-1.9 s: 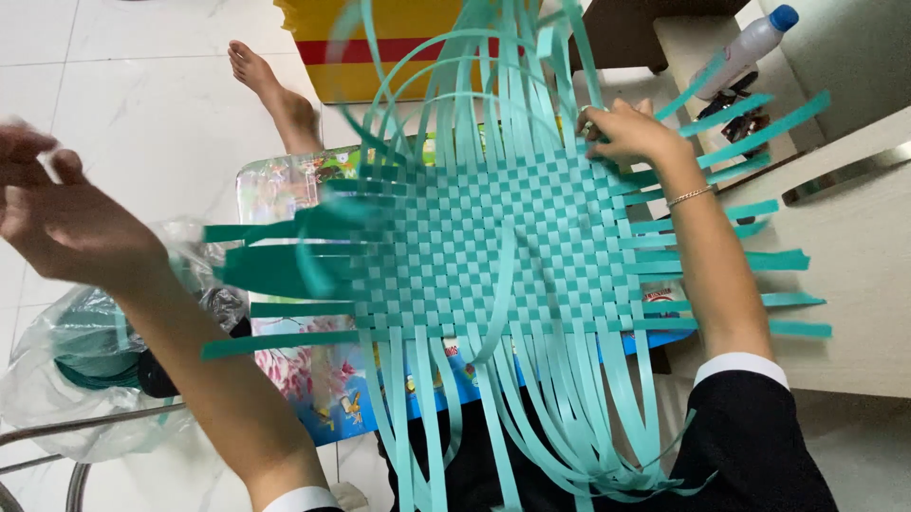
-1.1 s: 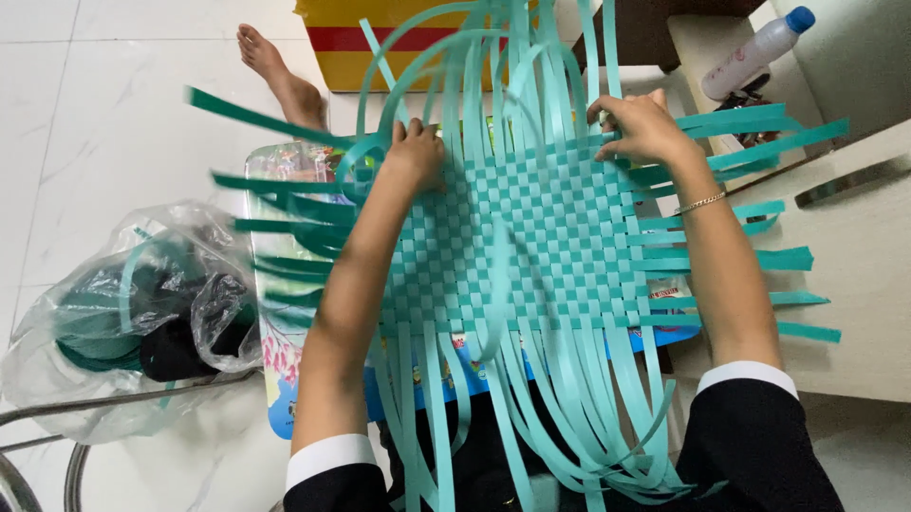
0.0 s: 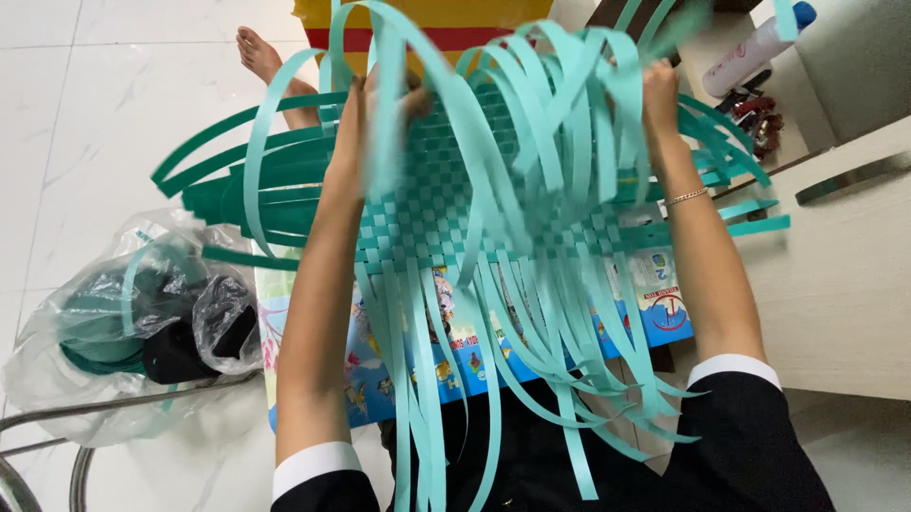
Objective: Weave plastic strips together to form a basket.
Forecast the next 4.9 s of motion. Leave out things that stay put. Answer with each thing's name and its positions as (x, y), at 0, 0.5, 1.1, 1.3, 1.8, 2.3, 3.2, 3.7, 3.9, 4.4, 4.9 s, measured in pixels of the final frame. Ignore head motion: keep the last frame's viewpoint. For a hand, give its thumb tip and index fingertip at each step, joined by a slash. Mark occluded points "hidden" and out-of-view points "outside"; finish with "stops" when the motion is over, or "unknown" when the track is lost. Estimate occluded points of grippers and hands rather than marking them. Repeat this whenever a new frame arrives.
teal woven plastic strip basket: (498, 178) (501, 180) (488, 190) (487, 192) (488, 189) (484, 189) (483, 188) (481, 192) (483, 184) (484, 193) (458, 175)
left hand: (429, 96)/(422, 106) (409, 117)/(406, 128) (399, 147)/(412, 133) (407, 141)/(412, 123) (409, 147)/(410, 135) (407, 150)/(411, 136) (407, 157)/(415, 134) (399, 128)/(395, 121) (376, 116)/(375, 115) (391, 105)/(382, 92) (370, 131)/(373, 98)
right hand: (634, 80)/(640, 91) (593, 77)/(612, 75) (591, 80)/(593, 86) (599, 99)/(593, 89) (603, 89)/(595, 87) (583, 97)/(585, 69) (593, 106)/(582, 77) (535, 350)/(514, 305) (511, 396)/(481, 346) (498, 353)/(473, 313) (546, 332)/(522, 319)

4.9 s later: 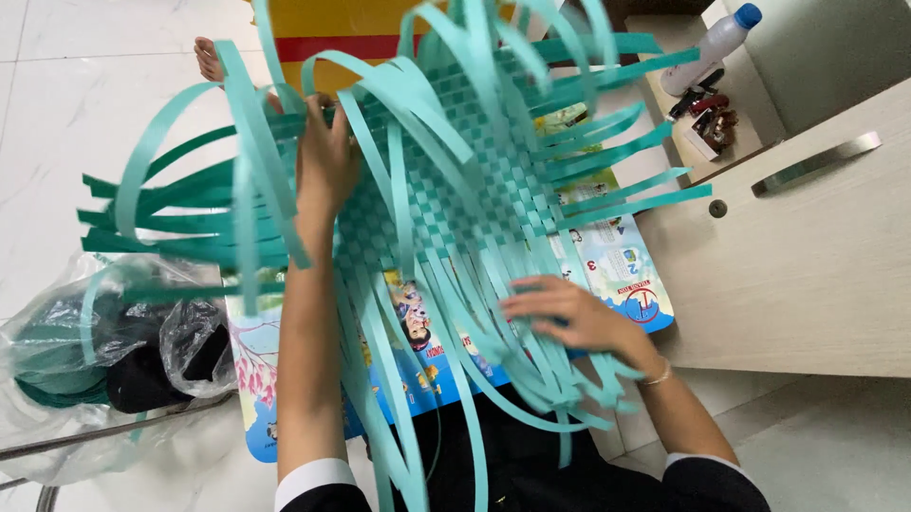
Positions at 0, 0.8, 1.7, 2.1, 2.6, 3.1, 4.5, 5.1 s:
teal woven plastic strip basket: (434, 178) (421, 182) (397, 187) (409, 194) (397, 191) (381, 180) (416, 197) (432, 194)
left hand: (344, 138)/(347, 105) (356, 163)/(356, 136) (413, 228)/(421, 198) (489, 255)/(504, 216) (503, 217)/(494, 154) (499, 214)/(494, 180) (459, 494)/(515, 481) (394, 507)/(452, 486)
right hand: (528, 327)/(504, 316) (563, 228)/(548, 226) (540, 197)/(542, 197) (490, 220)/(515, 213) (500, 215)/(472, 192) (544, 212)/(538, 187) (617, 140)/(604, 116) (619, 252)/(595, 214)

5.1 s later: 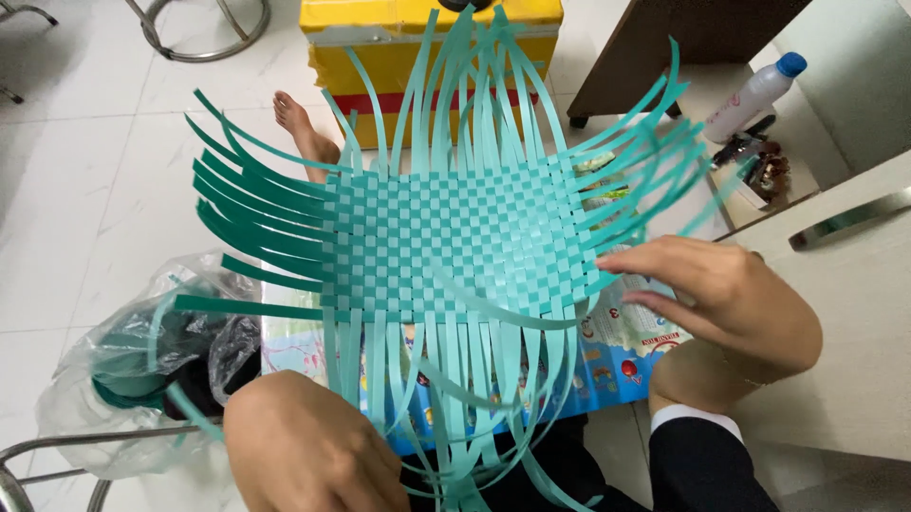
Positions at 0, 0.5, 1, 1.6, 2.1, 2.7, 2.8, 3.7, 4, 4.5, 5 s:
teal woven plastic strip basket: (455, 242) (455, 242) (448, 238) (441, 226) (439, 225) (416, 201) (410, 194) (434, 233) (437, 231) (450, 232) (457, 230)
left hand: outside (504, 343)/(517, 273) (438, 238)/(443, 235) (447, 348)/(442, 318) (462, 247)/(472, 241) (434, 204)/(438, 200) (427, 213)/(425, 211) (420, 231)/(430, 221) (348, 221)/(352, 175) (383, 81)/(381, 85) (520, 254)/(529, 226)
right hand: (632, 305)/(606, 267) (627, 289)/(598, 257) (553, 248)/(535, 241) (553, 175)/(554, 180) (558, 175)/(564, 158) (554, 190)/(547, 165) (537, 203)/(528, 183) (572, 206)/(569, 191) (568, 198)/(568, 198) (568, 189)/(561, 187) (558, 209)/(551, 202)

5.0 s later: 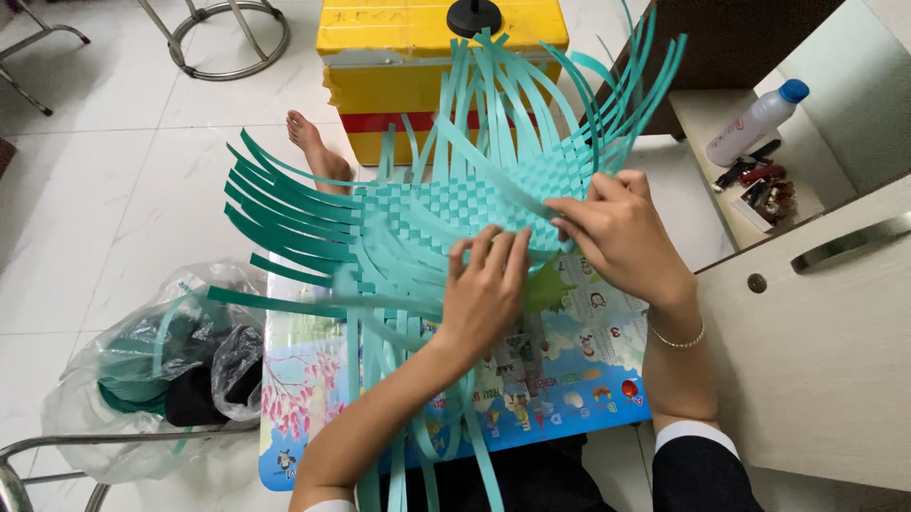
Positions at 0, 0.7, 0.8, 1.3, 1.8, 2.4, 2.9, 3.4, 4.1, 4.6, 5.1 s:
left hand: (521, 259)/(530, 232) (503, 264)/(530, 259) (503, 249)/(526, 249) (505, 246)/(532, 245) (515, 252)/(487, 199) (523, 260)/(507, 237) (500, 258)/(487, 233) (501, 263)/(507, 244) (523, 278)/(537, 289) (508, 257)/(522, 249) (542, 280)/(538, 231)
right hand: (558, 216)/(551, 209) (525, 268)/(528, 281) (527, 267)/(521, 275) (526, 271)/(526, 264) (530, 253)/(517, 236) (531, 241)/(527, 235) (546, 230)/(553, 218) (543, 228)/(550, 217) (568, 223)/(575, 223) (556, 245)/(559, 247) (550, 252)/(553, 244)

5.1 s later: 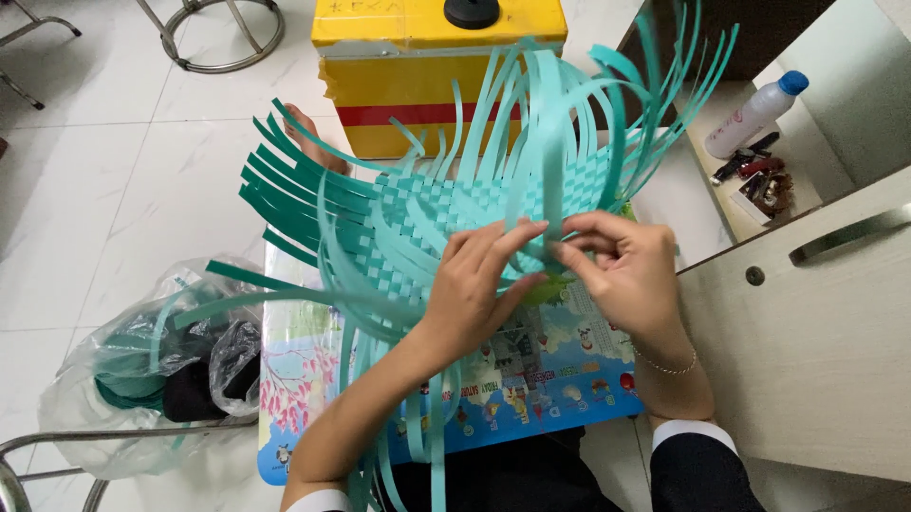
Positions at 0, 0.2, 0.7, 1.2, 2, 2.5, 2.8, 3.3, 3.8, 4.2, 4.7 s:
left hand: (545, 274)/(542, 225) (534, 266)/(525, 224) (510, 255)/(487, 211) (484, 247)/(462, 207) (517, 266)/(473, 215) (532, 280)/(474, 208) (529, 274)/(483, 211) (523, 258)/(477, 211) (531, 262)/(522, 247) (511, 251)/(514, 247) (507, 247)/(506, 244)
right hand: (554, 246)/(557, 238) (548, 247)/(539, 239) (610, 194)/(602, 172) (567, 215)/(553, 238) (541, 259)/(559, 159) (531, 258)/(536, 208) (537, 254)/(541, 244) (527, 254)/(542, 204) (528, 238)/(540, 215) (535, 230)/(537, 213) (544, 245)/(546, 228)

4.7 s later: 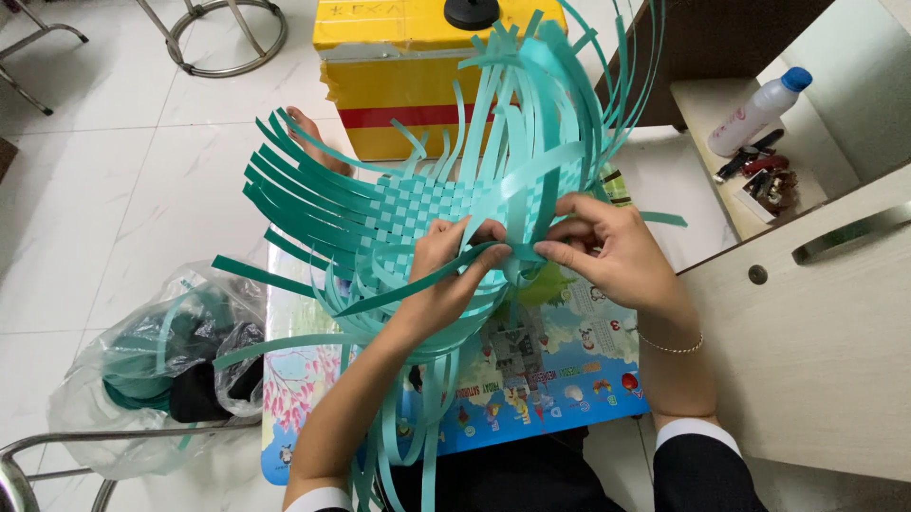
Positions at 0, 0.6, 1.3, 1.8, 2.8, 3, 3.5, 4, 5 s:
teal woven plastic strip basket: (453, 228) (450, 227) (468, 219) (467, 218) (546, 270) (544, 285) (517, 278) (505, 279) (505, 278)
left hand: (505, 245)/(505, 242) (507, 259)/(504, 257) (443, 223)/(361, 208) (506, 237)/(488, 233) (508, 372)/(508, 384) (540, 359)/(531, 348) (520, 305)/(526, 291) (505, 267)/(502, 269) (525, 266)/(529, 267)
right hand: (543, 244)/(544, 226) (546, 273)/(544, 252) (544, 206)/(559, 199) (548, 195)/(552, 197) (625, 356)/(613, 343) (623, 354)/(622, 334) (591, 310)/(601, 282) (605, 269)/(585, 260) (609, 254)/(607, 274)

